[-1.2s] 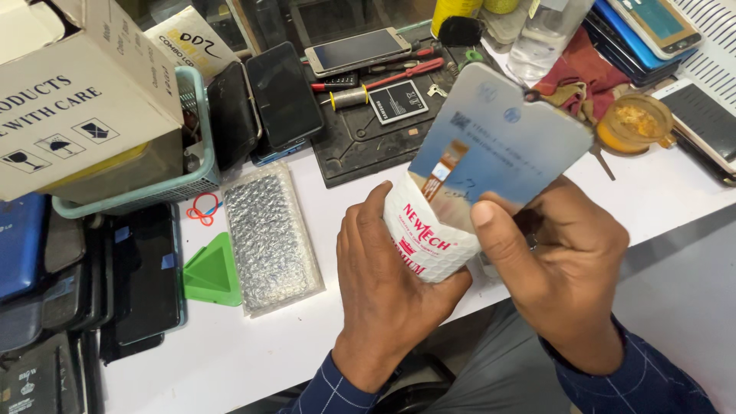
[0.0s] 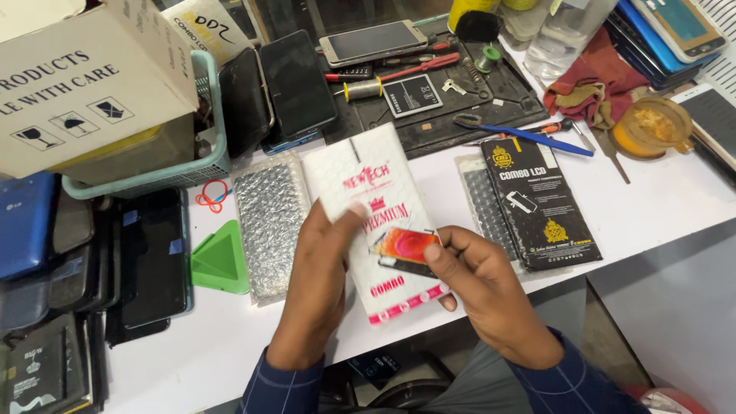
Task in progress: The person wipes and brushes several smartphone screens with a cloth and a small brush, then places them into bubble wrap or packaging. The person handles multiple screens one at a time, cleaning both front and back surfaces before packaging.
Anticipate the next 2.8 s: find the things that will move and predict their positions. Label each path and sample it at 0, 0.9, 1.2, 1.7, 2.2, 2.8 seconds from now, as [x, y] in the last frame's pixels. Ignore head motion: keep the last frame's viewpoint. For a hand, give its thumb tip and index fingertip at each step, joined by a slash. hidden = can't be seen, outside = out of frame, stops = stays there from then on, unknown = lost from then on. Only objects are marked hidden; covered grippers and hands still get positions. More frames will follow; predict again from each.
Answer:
white Newtech Premium sleeve: [377, 224] [282, 227] [278, 218] [276, 227] stops
black Combo LCD sleeve: [538, 201] [538, 201] [538, 201] [538, 201] [533, 200] [424, 224]
left hand: [356, 213]/[371, 195] [272, 219]/[225, 182] [334, 224]/[283, 179] [351, 214]/[324, 191] [360, 229]/[349, 211] [424, 205]/[425, 181]
right hand: [430, 250]/[414, 259] [392, 286]/[389, 274] [407, 280]/[405, 250] [517, 243]/[578, 190] [521, 240]/[571, 193] [443, 296]/[464, 237]

